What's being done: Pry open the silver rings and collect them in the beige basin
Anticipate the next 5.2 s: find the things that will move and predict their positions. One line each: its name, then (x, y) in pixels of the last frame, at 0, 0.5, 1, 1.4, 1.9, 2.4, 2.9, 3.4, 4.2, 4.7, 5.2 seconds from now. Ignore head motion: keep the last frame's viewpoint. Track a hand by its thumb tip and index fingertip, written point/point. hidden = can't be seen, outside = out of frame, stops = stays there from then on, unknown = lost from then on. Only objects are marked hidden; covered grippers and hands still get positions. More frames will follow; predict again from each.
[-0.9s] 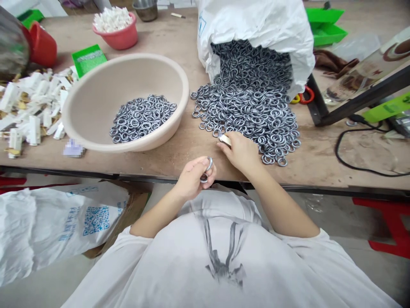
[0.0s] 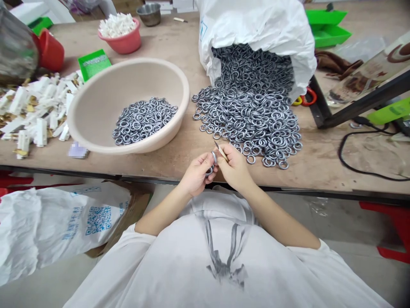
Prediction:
small knife with cream handle: (222, 151) (230, 151) (218, 167) (220, 136) (231, 139) (225, 154) (225, 163) (216, 167) (218, 132) (229, 130) (226, 151)
handful of silver rings: (209, 171) (211, 174) (207, 174) (205, 174) (200, 169) (197, 162) (201, 167) (205, 172) (202, 171) (197, 167) (200, 168)
silver ring: (214, 158) (217, 163) (212, 161) (210, 166) hidden hidden hidden hidden hidden hidden hidden
silver ring: hidden hidden hidden hidden (219, 143) (211, 156) (213, 161) (210, 160) (207, 163) hidden hidden
silver ring: hidden hidden hidden hidden hidden hidden hidden hidden hidden (223, 135) (207, 153)
left hand: (217, 154)/(214, 164) (218, 157)/(214, 168) (214, 157)/(207, 169) (212, 162)/(210, 169) (210, 152)/(206, 156) (213, 156)/(208, 159) (214, 155)/(210, 168) (212, 153)/(208, 167) (209, 156)/(208, 165) (203, 148)/(196, 161) (212, 152)/(210, 159)
right hand: (214, 151)/(214, 157) (219, 153)/(217, 159) (213, 168)/(220, 176) (216, 141)/(219, 137) (218, 139)/(220, 148) (211, 157)/(216, 162) (208, 171)/(217, 164) (211, 170)/(217, 174) (214, 136)/(218, 128) (223, 131)/(224, 139) (208, 153)/(215, 160)

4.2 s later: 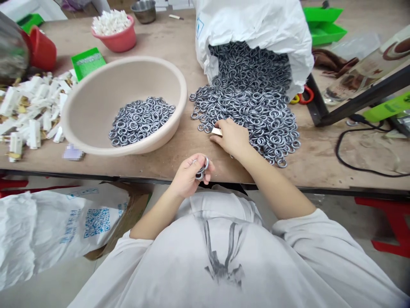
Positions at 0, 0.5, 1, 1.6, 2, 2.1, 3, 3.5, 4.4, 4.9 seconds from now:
small knife with cream handle: (217, 132) (228, 130) (225, 151) (213, 160) (209, 164) (209, 164) (223, 143) (228, 149) (214, 163) (216, 137)
silver ring: hidden (221, 134) (206, 153) (207, 157) (207, 158) (207, 158) hidden hidden hidden hidden
silver ring: hidden hidden hidden hidden hidden hidden hidden (216, 154) (208, 156) (201, 160)
left hand: (207, 156)/(207, 166) (201, 148)/(195, 161) (210, 152)/(208, 159) (207, 150)/(206, 163) (207, 151)/(206, 164) (207, 151)/(206, 163) (202, 151)/(195, 166) (210, 147)/(211, 156) (211, 150)/(208, 162) (205, 155)/(201, 164)
right hand: (213, 136)/(216, 127) (221, 130)/(223, 139) (207, 153)/(213, 160) (208, 160)/(211, 166) (203, 167)/(213, 173) (202, 168)/(215, 175) (221, 145)/(221, 143) (218, 146)/(221, 156) (208, 166)/(221, 175) (209, 138)/(213, 138)

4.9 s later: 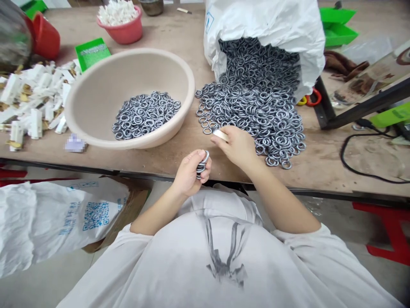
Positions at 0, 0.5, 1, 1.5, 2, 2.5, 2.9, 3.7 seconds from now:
small knife with cream handle: (220, 135) (219, 129) (228, 152) (219, 160) (220, 159) (221, 143) (206, 132) (247, 112)
handful of silver rings: (201, 168) (192, 166) (210, 170) (208, 173) (207, 177) (201, 171) hidden hidden
silver ring: (208, 131) (210, 137) (215, 155) (217, 157) (210, 157) (202, 157) hidden hidden
left hand: (211, 152)/(206, 162) (194, 146)/(197, 159) (217, 150)/(213, 161) (217, 154)/(210, 163) (216, 155)/(213, 164) (211, 151)/(208, 161) (158, 102)/(155, 116) (214, 96)/(208, 96)
right hand: (213, 136)/(218, 136) (210, 133)/(212, 140) (216, 150)/(218, 154) (215, 163)/(218, 172) (208, 163)/(210, 155) (208, 139)/(209, 151) (204, 134)/(207, 141) (249, 115)/(244, 108)

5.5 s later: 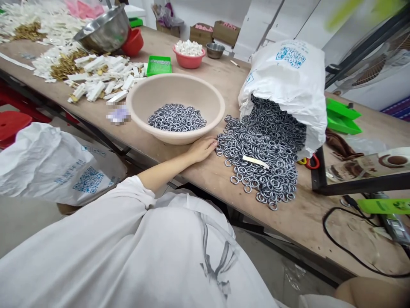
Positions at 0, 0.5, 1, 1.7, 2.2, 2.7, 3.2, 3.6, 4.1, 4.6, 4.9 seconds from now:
small knife with cream handle: (255, 162) (255, 162) (250, 158) (245, 154) (238, 170) (238, 173) (225, 173) (221, 174) (231, 171) (223, 153) (229, 163)
handful of silver rings: hidden hidden hidden hidden (219, 158) (227, 167) (224, 167) (222, 167) (213, 165) (205, 164) (208, 168)
left hand: (217, 143)/(219, 146) (219, 145)/(221, 147) (217, 151)/(221, 150) (221, 152)/(220, 152) (223, 154)/(222, 157) (231, 165)/(225, 172) (229, 161)/(219, 173) (227, 162)/(217, 173) (223, 167)/(216, 179) (208, 158)/(210, 161) (220, 158)/(215, 167)

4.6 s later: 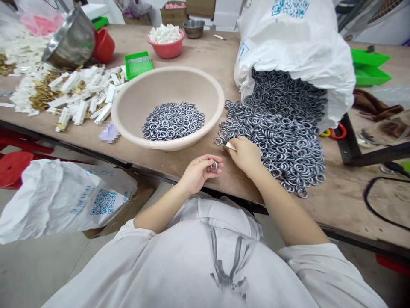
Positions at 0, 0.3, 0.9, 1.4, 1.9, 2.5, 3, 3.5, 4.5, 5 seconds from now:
small knife with cream handle: (230, 146) (242, 160) (245, 170) (234, 172) (231, 173) (231, 151) (248, 161) (244, 173) hidden hidden
handful of silver rings: (215, 166) (219, 170) (229, 179) (225, 178) (223, 178) (205, 177) (214, 180) (225, 184) (209, 176) (216, 177)
silver ring: hidden (228, 165) (236, 166) (233, 165) (232, 167) (214, 162) hidden hidden hidden hidden
silver ring: hidden hidden hidden hidden hidden hidden (234, 168) (234, 169) (212, 164) (218, 166)
left hand: (216, 159)/(219, 161) (231, 158)/(226, 167) (241, 162)/(236, 173) (236, 160)/(229, 175) (236, 162)/(226, 179) (218, 158)/(219, 160) (237, 163)/(230, 174) (240, 166)/(229, 178) (216, 163)/(209, 168) (222, 165)/(216, 170)
right hand: (228, 147)/(228, 149) (231, 159)/(229, 166) (232, 169)/(231, 165) (234, 174)/(235, 182) (230, 173)/(236, 184) (234, 153)/(233, 153) (234, 160)/(234, 161) (242, 172)/(238, 178) (318, 139)/(286, 157) unknown

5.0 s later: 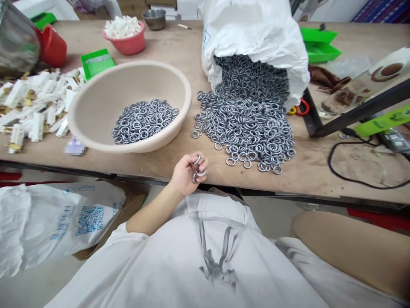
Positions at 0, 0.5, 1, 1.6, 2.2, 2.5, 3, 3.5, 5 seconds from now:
small knife with cream handle: hidden hidden (235, 154) (230, 155) (233, 151) (227, 156) (218, 164) (239, 149) (232, 154)
handful of silver rings: (197, 170) (190, 167) (199, 168) (206, 162) (210, 167) (212, 171) (207, 170) hidden (213, 167)
silver ring: hidden hidden (231, 160) (225, 157) (217, 151) (218, 156) (211, 157) (220, 171) hidden
left hand: (201, 158)/(196, 163) (192, 146)/(185, 158) (205, 148)/(204, 154) (215, 159)/(215, 159) (220, 154)/(219, 162) (219, 152)/(216, 163) (214, 148)/(210, 164) (222, 159)/(213, 175) (223, 154)/(218, 164)

